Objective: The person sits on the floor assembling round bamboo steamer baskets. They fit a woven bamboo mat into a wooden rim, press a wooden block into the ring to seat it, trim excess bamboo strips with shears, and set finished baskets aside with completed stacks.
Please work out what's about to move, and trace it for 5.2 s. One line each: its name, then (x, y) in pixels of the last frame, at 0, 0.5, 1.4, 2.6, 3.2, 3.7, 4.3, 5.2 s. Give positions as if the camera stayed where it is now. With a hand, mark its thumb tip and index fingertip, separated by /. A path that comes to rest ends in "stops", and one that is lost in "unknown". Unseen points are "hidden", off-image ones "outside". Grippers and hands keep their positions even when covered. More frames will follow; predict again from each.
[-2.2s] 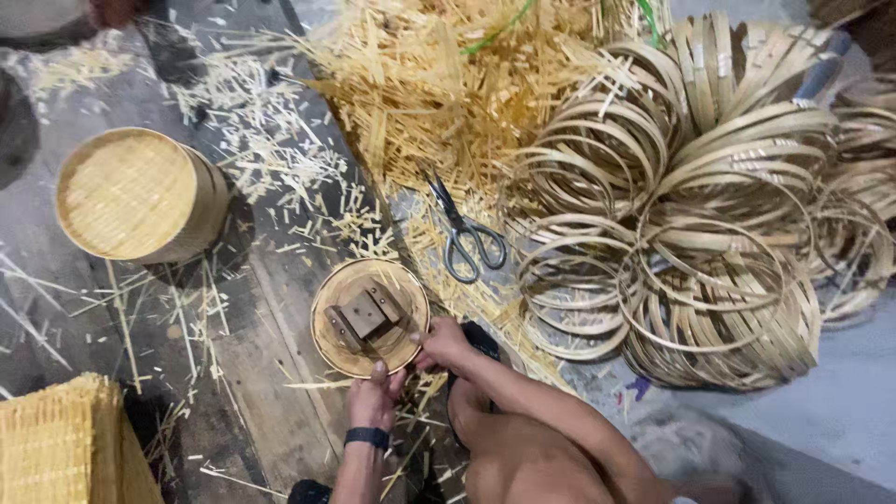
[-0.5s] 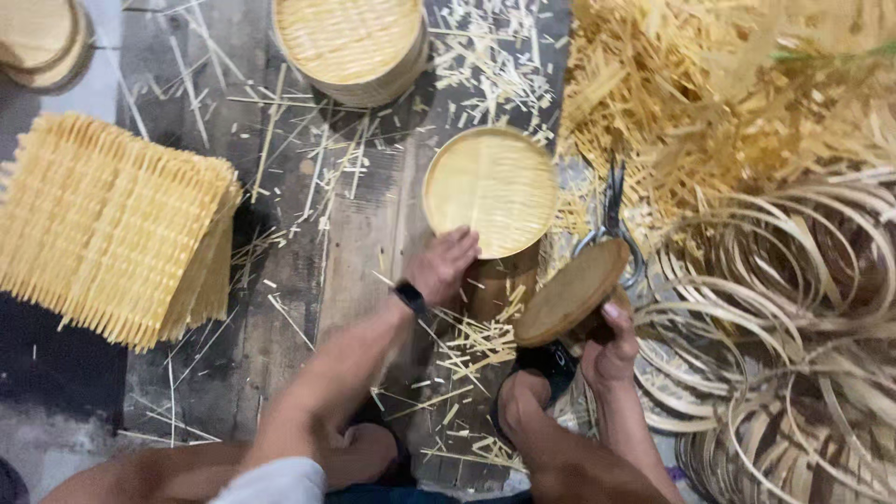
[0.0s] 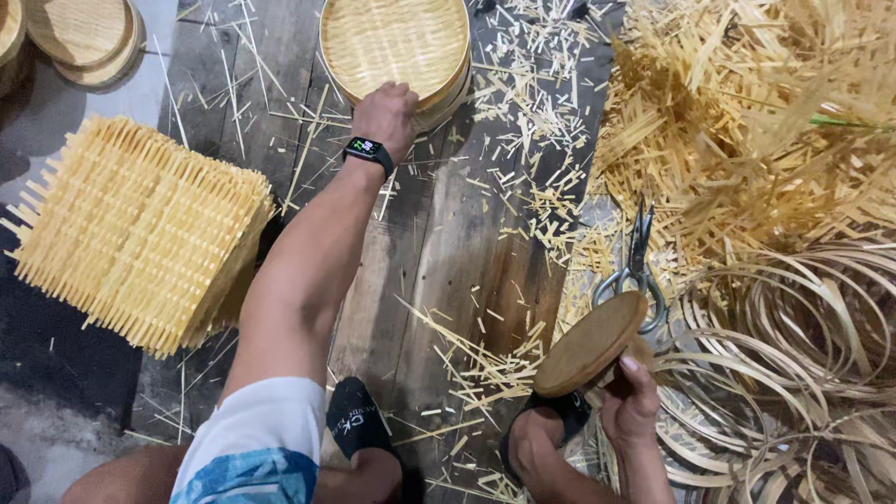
round wooden block with handle: (594, 346) (557, 330) (495, 262) hidden hidden hidden hidden hidden
woven bamboo mat: (137, 231) (137, 231) (126, 207) (498, 291) (484, 309) (491, 310) stops
thin bamboo ring: hidden hidden hidden hidden hidden outside (649, 441) (537, 379)
left hand: (403, 109)/(410, 107) (437, 136)/(426, 94) (198, 255)/(169, 247) (455, 368)/(466, 348) (402, 293)/(392, 274) (356, 253)/(350, 233) (628, 357)/(624, 333) (416, 263)/(443, 303)
right hand: (630, 361)/(615, 348) (613, 349)/(580, 311) (552, 316)/(541, 322) (554, 295)/(557, 282) (626, 336)/(650, 324) outside (701, 424)/(695, 417) (645, 314)/(619, 287)

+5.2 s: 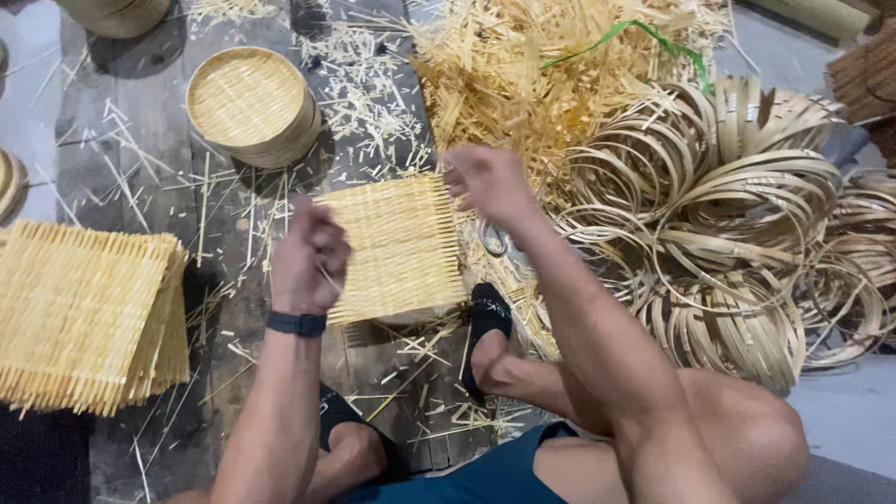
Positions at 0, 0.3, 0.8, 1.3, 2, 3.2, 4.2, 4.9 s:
thin bamboo ring: (413, 245) (399, 249) (402, 261) (395, 260) (394, 252) (392, 267) (399, 268) (392, 271)
left hand: (297, 194)/(327, 216) (312, 197)/(318, 228) (330, 202)/(319, 232) (336, 256)/(329, 252) (339, 260)/(334, 259) (342, 270)/(336, 269) (378, 219)/(377, 212) (379, 216)/(376, 220)
right hand: (444, 159)/(435, 163) (464, 180)/(453, 207) (443, 189)/(435, 219) (444, 236)/(446, 231) (444, 232)/(449, 229) (434, 241)/(439, 238) (383, 333)/(371, 285) (389, 211)/(392, 209)

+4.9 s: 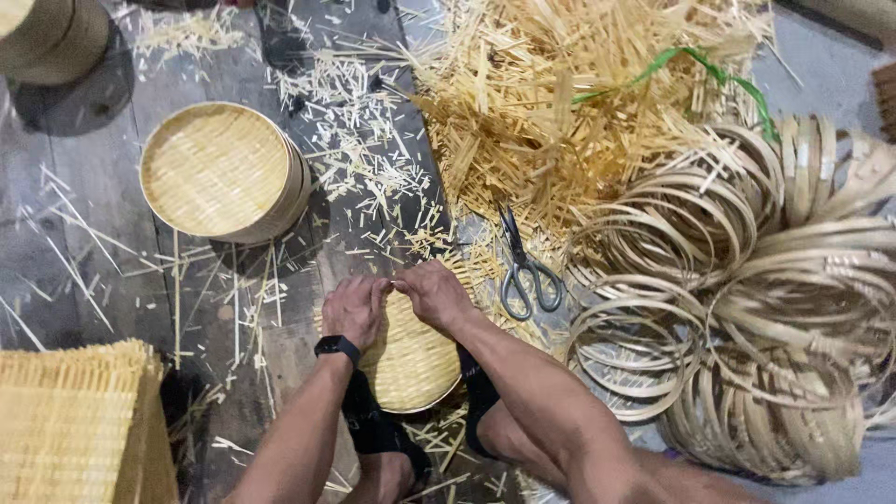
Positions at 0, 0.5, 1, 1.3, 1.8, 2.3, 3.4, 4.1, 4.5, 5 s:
round wooden block with handle: hidden hidden hidden hidden (425, 373) (410, 347) (412, 336) (430, 340) (441, 356) (435, 348)
woven bamboo mat: (406, 347) (404, 342) (406, 346) (401, 344) (434, 327) (408, 343) (412, 335) (424, 344) (420, 356) (422, 345)
thin bamboo ring: (403, 349) (404, 343) (405, 344) (401, 341) (431, 316) (402, 342) (414, 334) (424, 342) (420, 354) (423, 347)
metal shears: (522, 266) (522, 266) (522, 266) (522, 266) (522, 266) (512, 258) (481, 314) (490, 299) (464, 303) (494, 297)
left hand: (384, 283)/(379, 283) (384, 271)/(375, 292) (376, 275)/(370, 295) (377, 265)/(376, 285) (414, 344)/(393, 340) (442, 357)/(385, 309) (450, 324)/(385, 309) (461, 350)/(415, 303) (451, 373)/(424, 309) (448, 366)/(449, 334)
right hand: (397, 282)/(399, 277) (418, 276)/(421, 284) (379, 265)/(397, 279) (377, 266)/(398, 283) (562, 307)/(574, 304) (508, 293)/(527, 272) (494, 329)/(516, 306) (510, 308)/(516, 297) (506, 310)/(510, 284) (499, 302)/(506, 286)

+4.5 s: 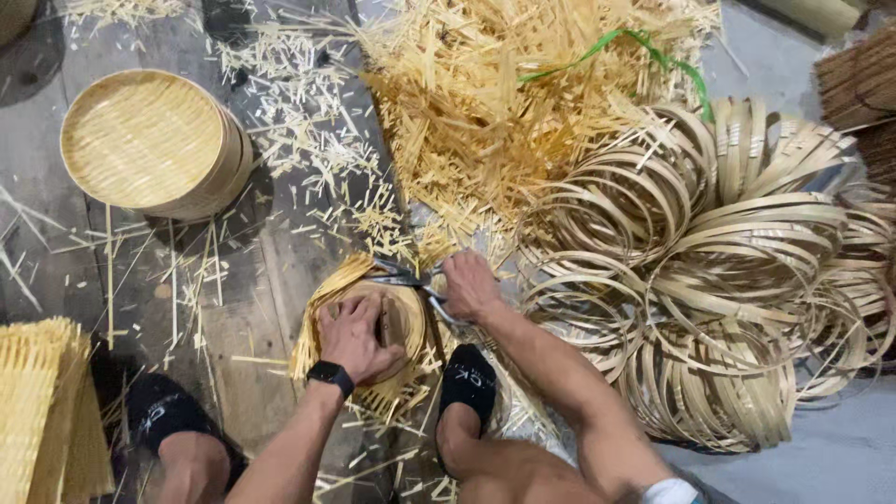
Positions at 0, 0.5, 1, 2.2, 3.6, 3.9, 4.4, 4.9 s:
round wooden block with handle: (381, 329) (381, 322) (360, 323) (356, 318) (359, 325) (375, 334) stops
woven bamboo mat: (368, 333) (373, 323) (363, 327) (363, 319) (367, 326) (369, 331) (390, 341) (386, 340)
thin bamboo ring: (371, 333) (375, 326) (367, 329) (364, 320) (367, 326) (369, 331) (390, 341) (386, 340)
metal shears: (417, 283) (447, 277) (437, 276) (437, 275) (455, 277) (477, 238) (437, 245) (437, 245)
left hand: (401, 351)/(375, 288) (398, 344)/(400, 313) (401, 323)/(351, 287) (405, 335)/(369, 293) (397, 351)/(386, 296) (360, 291)/(342, 275) (397, 281)/(386, 280) (361, 259)/(357, 258)
right hand: (459, 290)/(464, 265) (453, 282)/(461, 266) (453, 289)/(469, 263) (454, 283)/(464, 262) (455, 275)/(461, 265) (464, 276)/(493, 257) (423, 304)/(430, 303) (427, 311)/(432, 310)

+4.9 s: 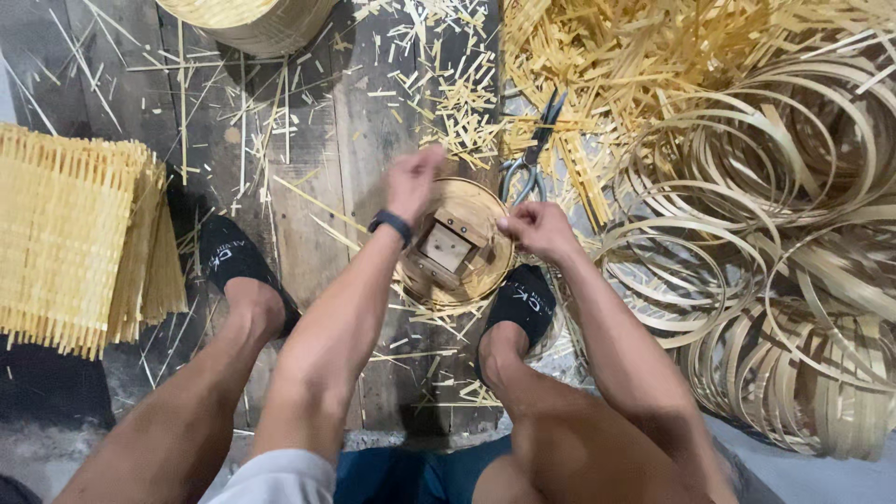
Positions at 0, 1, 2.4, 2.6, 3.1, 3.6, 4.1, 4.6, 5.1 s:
round wooden block with handle: (451, 244) (445, 229) (515, 229) (518, 236) (523, 241) (456, 221) (417, 219) (417, 219) hidden
woven bamboo mat: (451, 244) (444, 226) (379, 189) (387, 145) outside outside stops
thin bamboo ring: (451, 244) (444, 226) (379, 189) (387, 145) outside outside stops
woven bamboo mat: (64, 235) (64, 235) (64, 235) (64, 235) (64, 235) (64, 235) (105, 204) (1, 125) (414, 209)
left hand: (441, 147)/(437, 145) (421, 259)/(423, 254) (451, 222)/(440, 196) (410, 219)/(418, 193) (248, 1)/outside (404, 158)/(413, 164) (223, 227)/(178, 219) (255, 267)/(246, 240) (375, 216)/(347, 197)
right hand: (500, 222)/(505, 222) (487, 255)/(486, 258) (571, 249)/(545, 214) (570, 253)/(546, 216) (576, 255)/(551, 223) (530, 217)/(494, 209) (486, 240)/(481, 242) (512, 227)/(494, 227) (482, 205)/(485, 186)

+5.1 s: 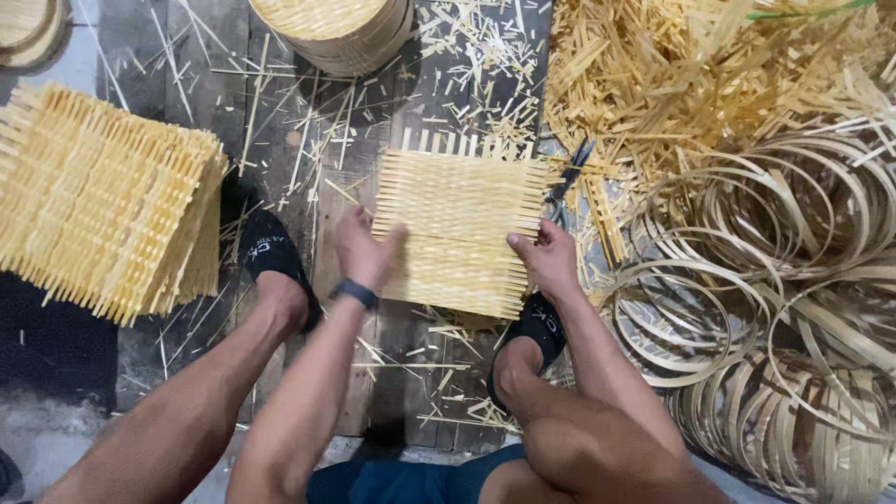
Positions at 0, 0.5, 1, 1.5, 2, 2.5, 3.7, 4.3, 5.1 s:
woven bamboo mat: (459, 228) (447, 246) (454, 228) stops
thin bamboo ring: hidden hidden (893, 395) (755, 262) (594, 423) (535, 320) (459, 227) (459, 227) (462, 211)
left hand: (409, 236)/(386, 215) (376, 248)/(367, 240) (341, 209)/(310, 187) (570, 224)/(589, 201) (533, 246)/(553, 297) (446, 191)/(478, 223) (396, 210)/(391, 202) (396, 212)/(389, 206) (394, 196)/(388, 192)
right hand: (509, 237)/(513, 220) (656, 269)/(684, 254) outside outside (557, 333)/(585, 310) (605, 215)/(609, 194) (528, 222)/(533, 214) (526, 226)/(530, 219) (519, 202)/(534, 197)

